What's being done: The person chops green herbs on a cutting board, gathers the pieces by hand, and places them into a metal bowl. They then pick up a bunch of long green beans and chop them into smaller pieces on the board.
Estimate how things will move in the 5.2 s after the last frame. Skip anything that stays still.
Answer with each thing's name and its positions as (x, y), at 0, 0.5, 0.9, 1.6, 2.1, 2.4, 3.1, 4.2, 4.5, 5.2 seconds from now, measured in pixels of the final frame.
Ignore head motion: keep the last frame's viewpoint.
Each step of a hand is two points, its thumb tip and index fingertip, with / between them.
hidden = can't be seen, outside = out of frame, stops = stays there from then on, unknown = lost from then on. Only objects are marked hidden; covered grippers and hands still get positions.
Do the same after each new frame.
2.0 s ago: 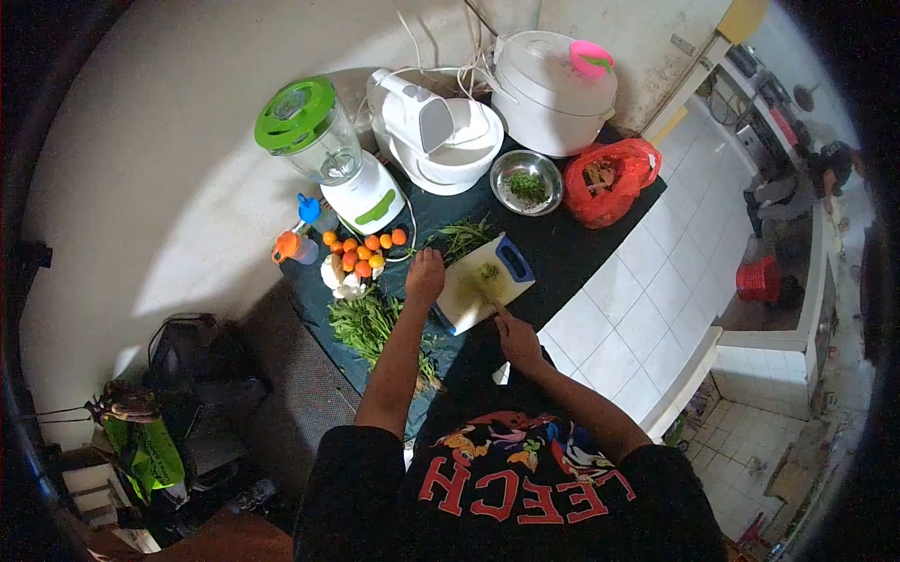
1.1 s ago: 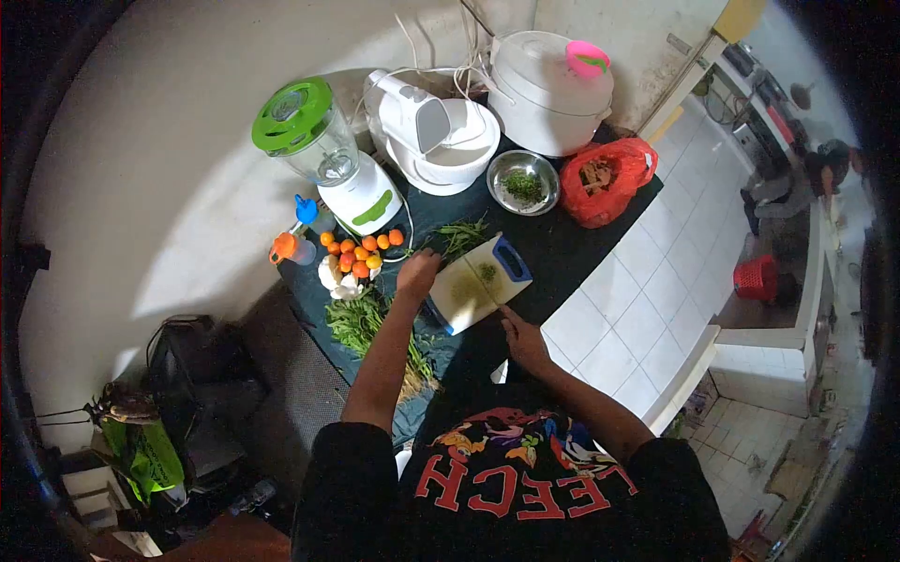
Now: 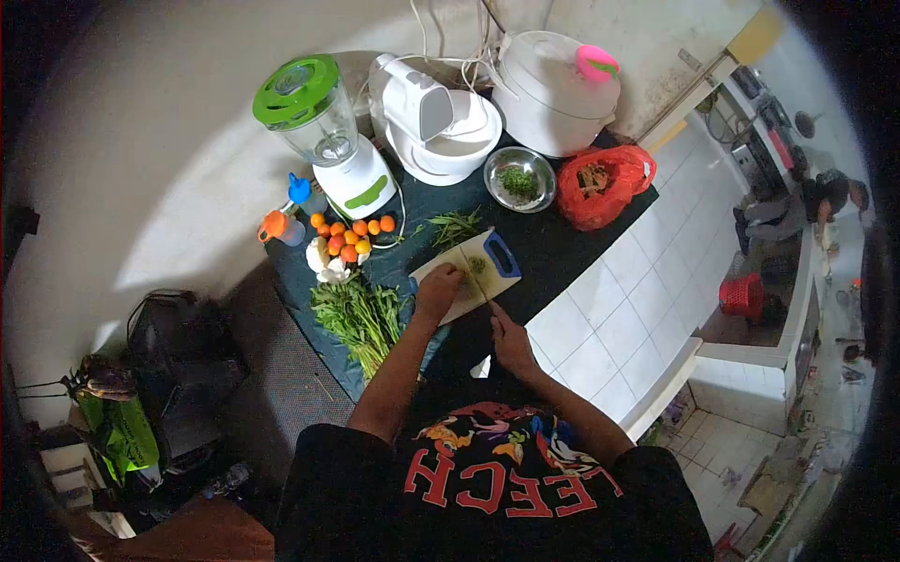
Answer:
kitchen knife: (481, 289) (476, 292) (474, 289) (475, 286) (470, 285) (471, 291) (466, 284) stops
right hand: (494, 316)/(493, 299) (489, 319)/(488, 300) (482, 314)/(484, 297) (481, 304)/(483, 289) (476, 302)/(478, 287) (476, 310)/(478, 292) (472, 303)/(475, 284) stops

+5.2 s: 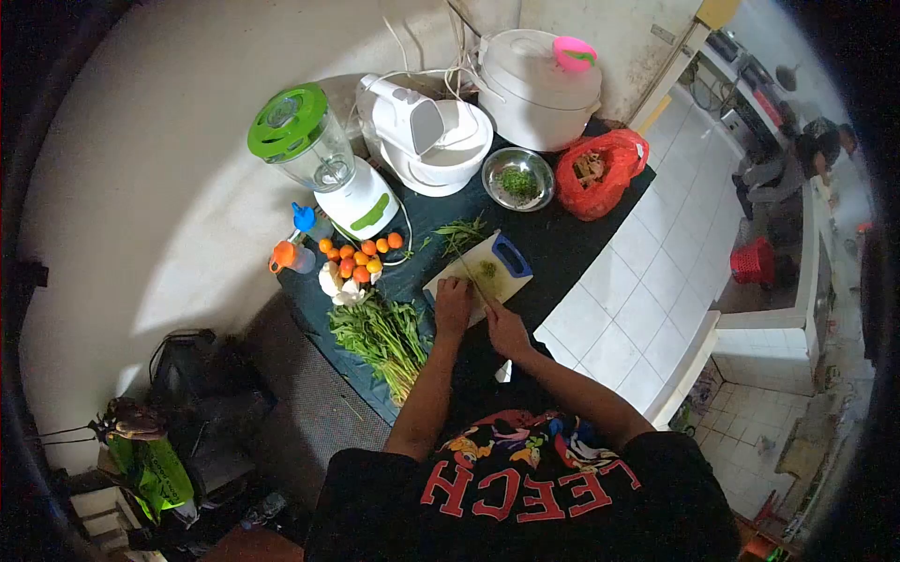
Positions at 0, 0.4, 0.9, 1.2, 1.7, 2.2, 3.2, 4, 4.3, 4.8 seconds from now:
kitchen knife: (477, 285) (475, 286) (477, 287) (478, 290) (476, 291) (473, 287) (471, 286) (498, 282) (499, 303) (495, 302)
left hand: (465, 284)/(464, 280) (468, 285)/(469, 277) (469, 282)/(467, 278) (469, 286)/(468, 281) (468, 285)/(467, 280) (468, 286)/(465, 282) (468, 286)/(464, 283) (464, 274)/(465, 265) (454, 246)/(456, 243) (448, 243)/(445, 232)
right hand: (487, 305)/(487, 294) (485, 300)/(484, 284) (484, 302)/(485, 290) (485, 307)/(486, 297) (485, 307)/(484, 296) (482, 301)/(482, 287) (479, 302)/(480, 290) (508, 294)/(507, 283) (516, 324)/(513, 308) (519, 324)/(515, 307)

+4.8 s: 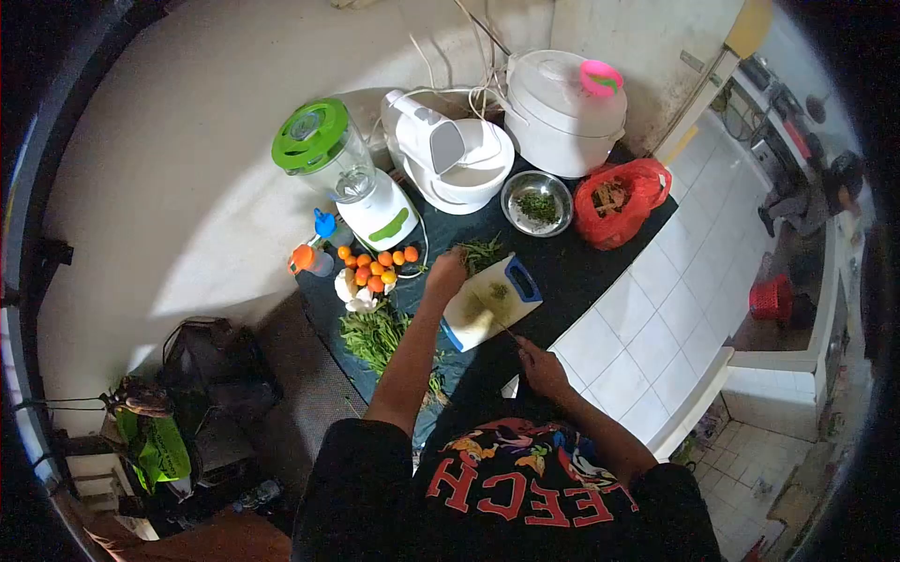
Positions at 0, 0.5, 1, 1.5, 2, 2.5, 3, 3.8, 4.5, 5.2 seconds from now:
green herb stems: (465, 253) (450, 258) (453, 266) (463, 303) (482, 301) stops
left hand: (462, 261)/(460, 251) (444, 264)/(444, 245) (448, 271)/(452, 255) (470, 308)/(467, 301) (479, 310)/(481, 303) stops
right hand: (522, 349)/(520, 332) (528, 343)/(526, 329) (525, 346)/(524, 333) (524, 349)/(523, 335) (519, 355)/(518, 339) (516, 346)/(515, 330) (508, 344)/(510, 330) (501, 340)/(503, 326) (497, 327)/(499, 314) (497, 338)/(501, 326)

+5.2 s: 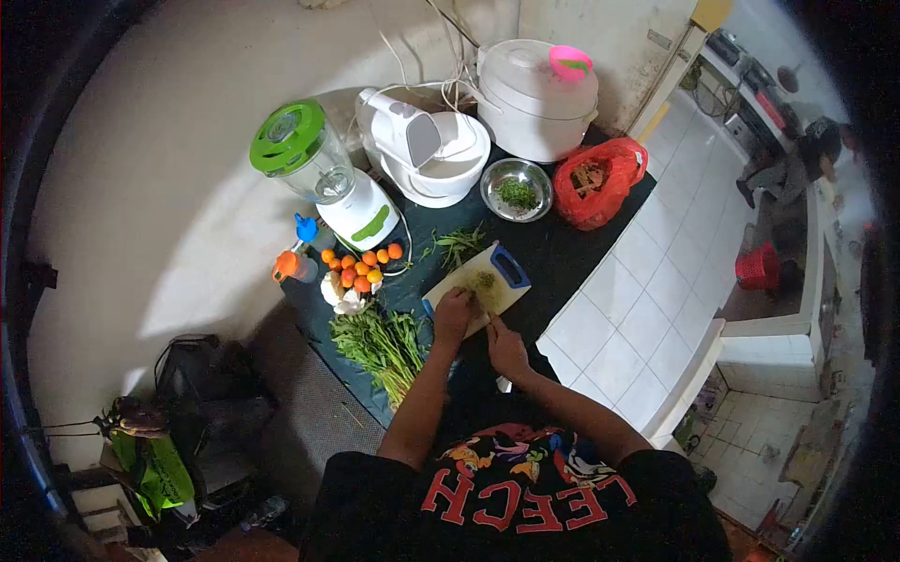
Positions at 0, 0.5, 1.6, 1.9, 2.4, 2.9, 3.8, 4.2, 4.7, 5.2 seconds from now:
right hand: (489, 325)/(492, 314) (486, 320)/(488, 310) (479, 311)/(481, 303) (482, 319)/(486, 304) (485, 321)/(488, 312) (482, 319)/(483, 306) (482, 320)/(483, 305) (478, 316)/(480, 306) stops

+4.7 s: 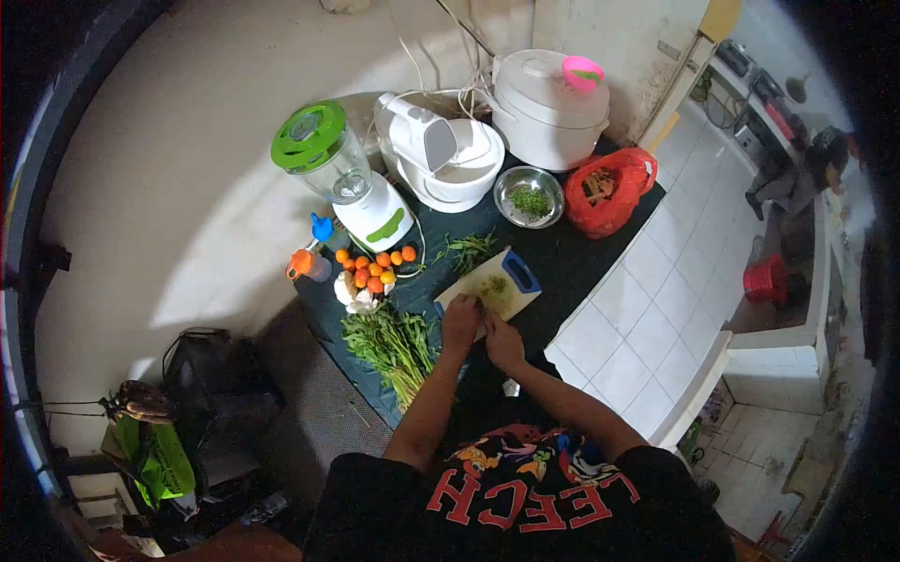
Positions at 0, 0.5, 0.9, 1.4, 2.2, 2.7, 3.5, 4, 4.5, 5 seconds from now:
kitchen knife: (484, 309) (481, 307) (484, 312) (484, 310) (482, 309) (481, 308) (504, 302) (497, 321) stops
green herb stems: hidden hidden hidden hidden hidden hidden hidden (460, 250) (450, 259) (481, 303)
left hand: (477, 301)/(475, 299) (475, 300)/(474, 296) (476, 302)/(475, 297) (474, 303)/(473, 298) (474, 301)/(471, 300) (475, 298)/(471, 300) (484, 295)/(484, 290) (459, 255)/(460, 250) (447, 260)/(444, 248) (480, 309)/(481, 300)
right hand: (488, 318)/(491, 309) (484, 317)/(487, 306) (486, 321)/(488, 308) (486, 318)/(487, 304) (480, 314)/(482, 305) (483, 316)/(484, 308) (508, 314)/(510, 302) (515, 345)/(513, 329) (516, 334)/(515, 319) (516, 342)/(515, 326)

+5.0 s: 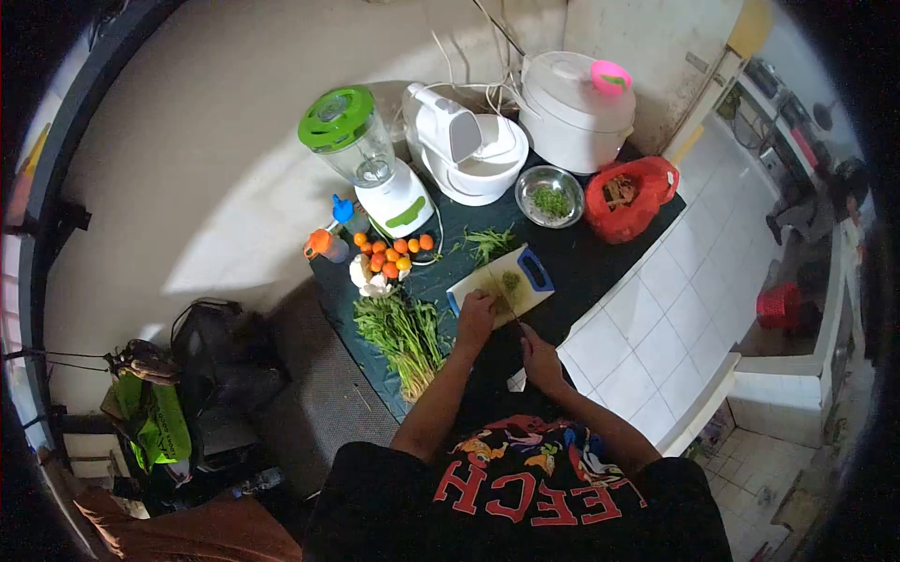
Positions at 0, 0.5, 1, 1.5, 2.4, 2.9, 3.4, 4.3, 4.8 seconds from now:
kitchen knife: (513, 312) (512, 311) (511, 312) (508, 306) (503, 308) (503, 309) (503, 307) stops
right hand: (525, 338)/(525, 323) (520, 335)/(520, 321) (520, 333)/(520, 317) (513, 321)/(515, 307) (510, 328)/(512, 318) (508, 327)/(511, 313) (507, 322)/(509, 308) (505, 312)/(506, 298) (502, 310)/(504, 300)

